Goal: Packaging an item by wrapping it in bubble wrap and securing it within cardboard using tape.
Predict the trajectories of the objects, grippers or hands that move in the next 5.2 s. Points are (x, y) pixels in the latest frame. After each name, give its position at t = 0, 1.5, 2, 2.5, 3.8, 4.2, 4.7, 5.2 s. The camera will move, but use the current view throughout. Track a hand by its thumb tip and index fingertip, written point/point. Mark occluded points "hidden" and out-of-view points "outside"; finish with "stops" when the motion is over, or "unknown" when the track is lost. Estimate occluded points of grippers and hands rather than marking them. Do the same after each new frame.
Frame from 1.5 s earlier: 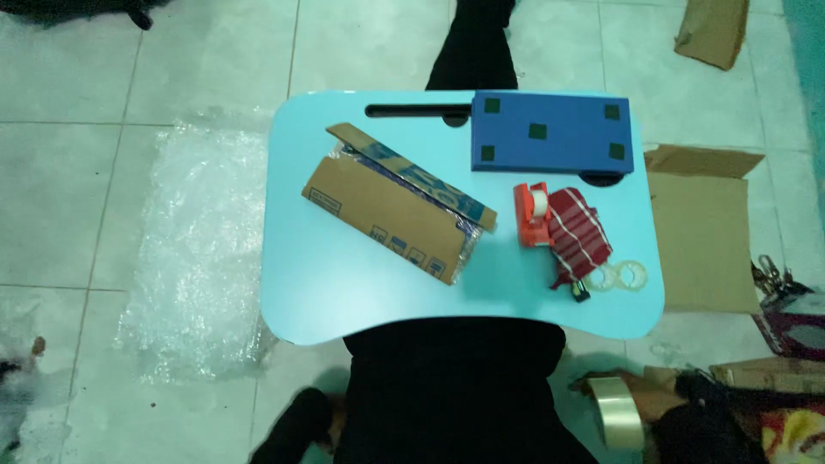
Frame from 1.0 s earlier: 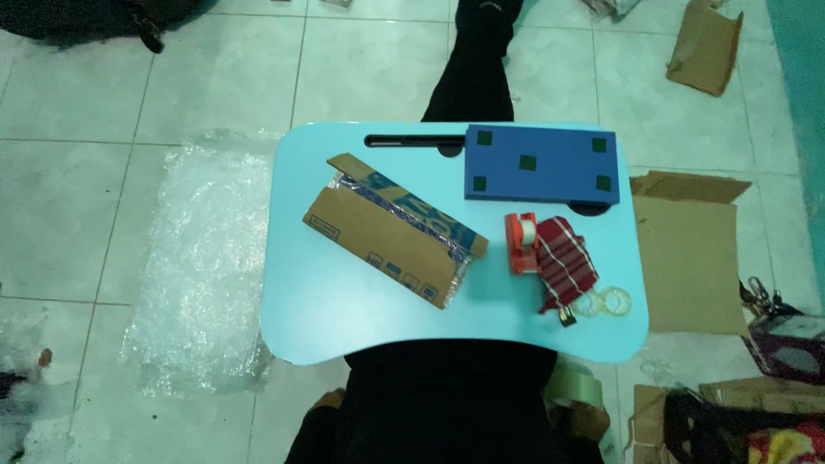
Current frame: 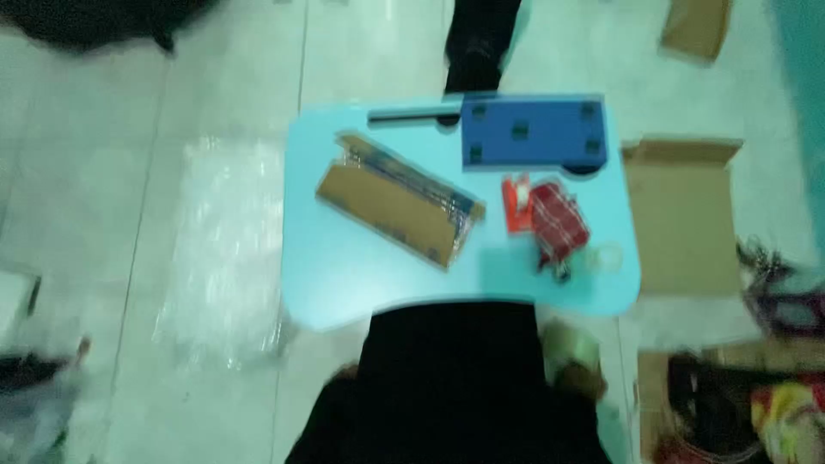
large roll of clear packing tape: (570, 348) (659, 304) hidden hidden (497, 107) (492, 128) (490, 126) (504, 98)
light blue lap table: (459, 206) (451, 200) (449, 218) (457, 157) stops
left hand: (304, 287)/(312, 293) (303, 297)/(298, 276) (304, 299)/(303, 280) (248, 213)/(250, 180) (482, 177)/(483, 18) (475, 186)/(481, 47) (470, 182)/(483, 57) (478, 176)/(475, 26)
right hand: (625, 459)/(612, 438) (788, 447)/(773, 417) unknown

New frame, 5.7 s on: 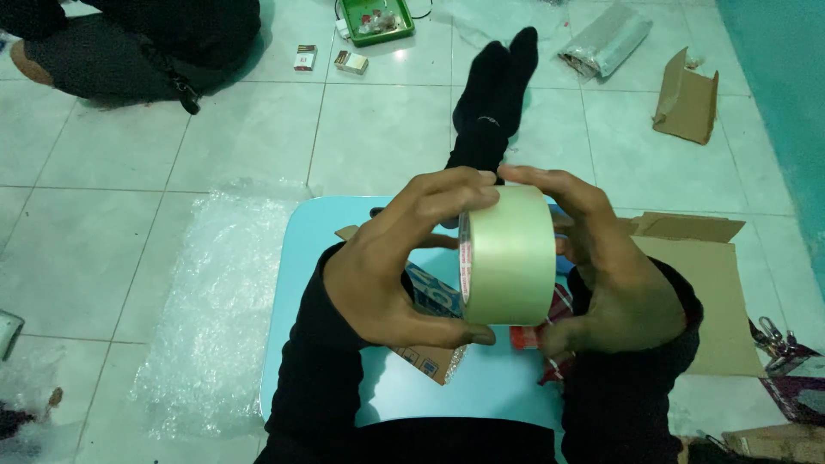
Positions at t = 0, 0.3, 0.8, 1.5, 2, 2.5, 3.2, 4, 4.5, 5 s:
large roll of clear packing tape: (507, 255) (509, 254) (514, 257) (503, 258) (504, 259) (503, 265) (499, 263) (495, 259) (491, 257) (498, 206)
left hand: (485, 343)/(482, 198) (478, 342)/(476, 172) (483, 342)/(488, 203) (475, 343)/(476, 208) (470, 337)/(486, 182) (467, 343)/(484, 207) (467, 344)/(483, 205) (460, 335)/(482, 205) (450, 326)/(478, 199) (425, 203)/(465, 166)
right hand: (531, 360)/(540, 177) (515, 343)/(538, 187) (525, 343)/(542, 177) (527, 354)/(531, 178) (512, 346)/(536, 200) (526, 348)/(530, 194) (519, 348)/(521, 195) (512, 345)/(519, 196) (507, 341)/(515, 191) (492, 270)/(572, 193)

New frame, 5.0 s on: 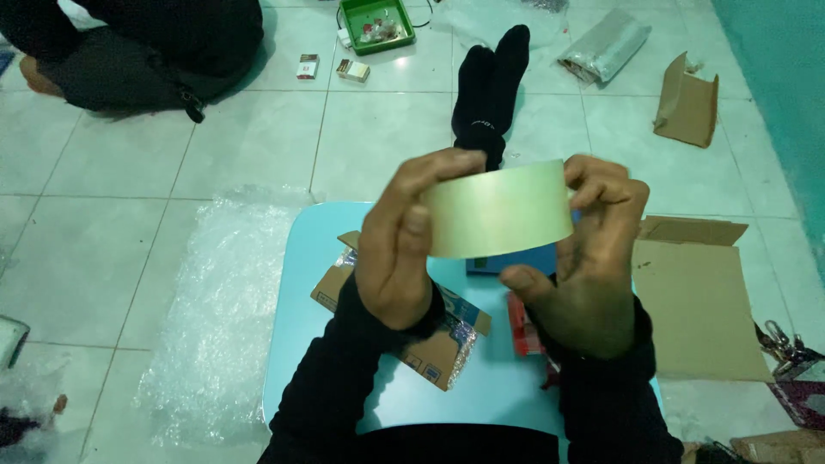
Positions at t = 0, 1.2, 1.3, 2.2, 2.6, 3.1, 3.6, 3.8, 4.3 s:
large roll of clear packing tape: (496, 210) (452, 250) (450, 252) (442, 252) (439, 245) (438, 251) (473, 263) (495, 211) (517, 202)
left hand: (420, 208)/(462, 170) (355, 159)/(464, 185) (354, 162)/(461, 187) (354, 205)/(436, 205) (351, 170)/(439, 190) (354, 158)/(448, 197) (440, 298)/(458, 249) (475, 283)/(460, 232) (530, 276)/(490, 235)
right hand: (490, 275)/(574, 196) (445, 330)/(475, 252) (445, 331)/(469, 258) (440, 300)/(435, 245) (441, 304)/(434, 242) (434, 313)/(432, 255) (506, 267)/(524, 196) (560, 233)/(593, 183) (551, 256)/(514, 218)

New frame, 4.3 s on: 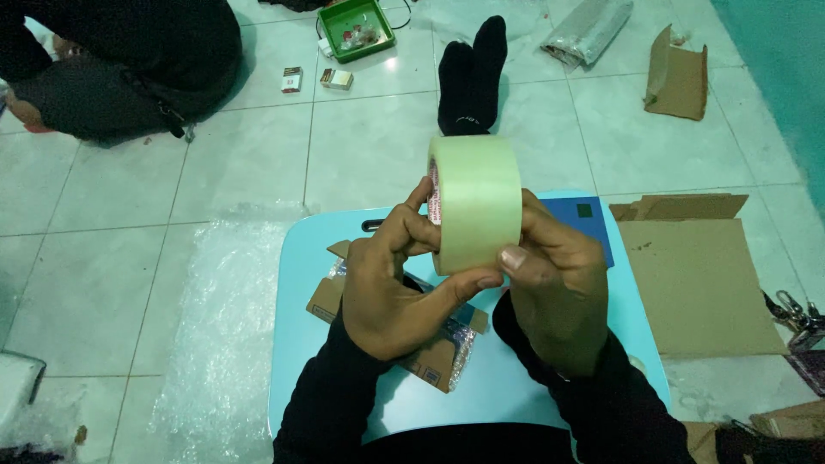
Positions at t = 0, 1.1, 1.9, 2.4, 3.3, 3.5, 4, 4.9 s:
large roll of clear packing tape: (474, 204) (474, 203) (474, 210) (467, 196) (492, 200) (478, 204) (486, 199) (471, 225)
left hand: (493, 277)/(449, 239) (493, 275)/(448, 245) (488, 279)/(446, 251) (464, 261)/(435, 214) (480, 286)/(462, 242) (476, 287)/(458, 232) (473, 281)/(462, 225) (421, 256)/(436, 217)
right hand: (512, 254)/(478, 219) (515, 260)/(482, 215) (503, 255)/(471, 225) (485, 270)/(471, 231) (500, 260)/(498, 201) (493, 266)/(485, 214) (495, 272)/(490, 224) (519, 268)/(528, 250)

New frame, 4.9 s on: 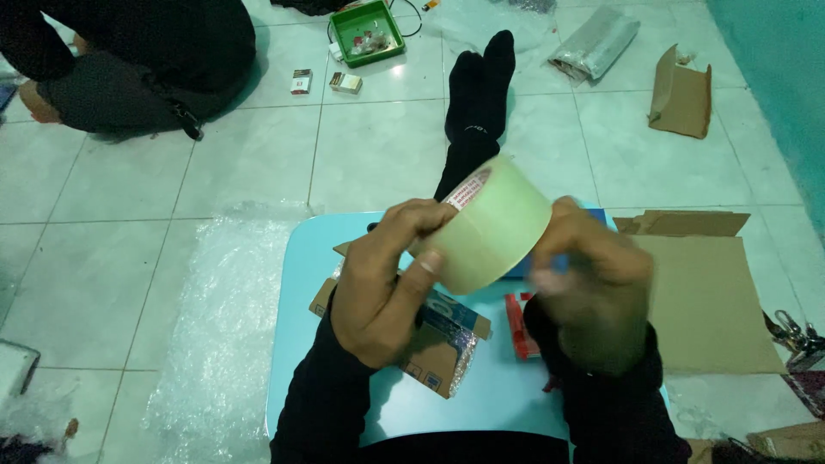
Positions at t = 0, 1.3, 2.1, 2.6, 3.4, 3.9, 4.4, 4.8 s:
large roll of clear packing tape: (485, 226) (463, 298) (454, 238) (471, 207) (480, 203) (481, 201) (479, 211) (488, 203)
left hand: (436, 253)/(452, 216) (432, 292)/(449, 274) (397, 234)/(422, 220) (488, 283)/(461, 230) (508, 281)/(484, 232) (508, 279)/(482, 232) (504, 285)/(469, 238) (513, 281)/(490, 236)
right hand: (529, 271)/(539, 254) (477, 289)/(478, 304) (497, 251)/(519, 197) (522, 247)/(506, 210) (537, 250)/(507, 224) (538, 256)/(504, 219) (533, 251)/(498, 215) (538, 253)/(510, 227)

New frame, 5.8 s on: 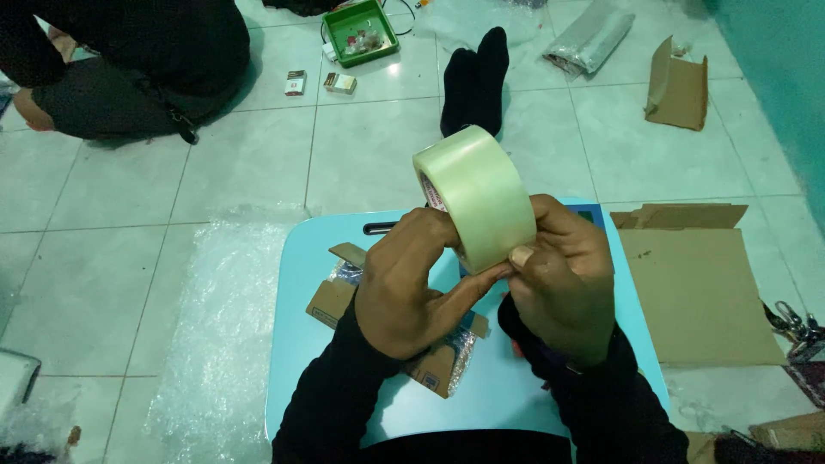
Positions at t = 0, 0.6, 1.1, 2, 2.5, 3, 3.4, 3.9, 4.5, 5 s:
left hand: (503, 273)/(478, 235) (499, 269)/(480, 234) (501, 272)/(486, 228) (501, 278)/(487, 224) (498, 278)/(485, 229) (494, 277)/(487, 222) (493, 269)/(482, 224) (500, 268)/(482, 227) (503, 270)/(484, 225) (502, 273)/(486, 220)
right hand: (523, 253)/(495, 218) (519, 254)/(499, 224) (518, 256)/(501, 218) (508, 262)/(509, 211) (504, 265)/(510, 210) (495, 264)/(509, 208) (489, 266)/(502, 199) (484, 265)/(504, 198) (489, 264)/(511, 199) (493, 266)/(511, 200)

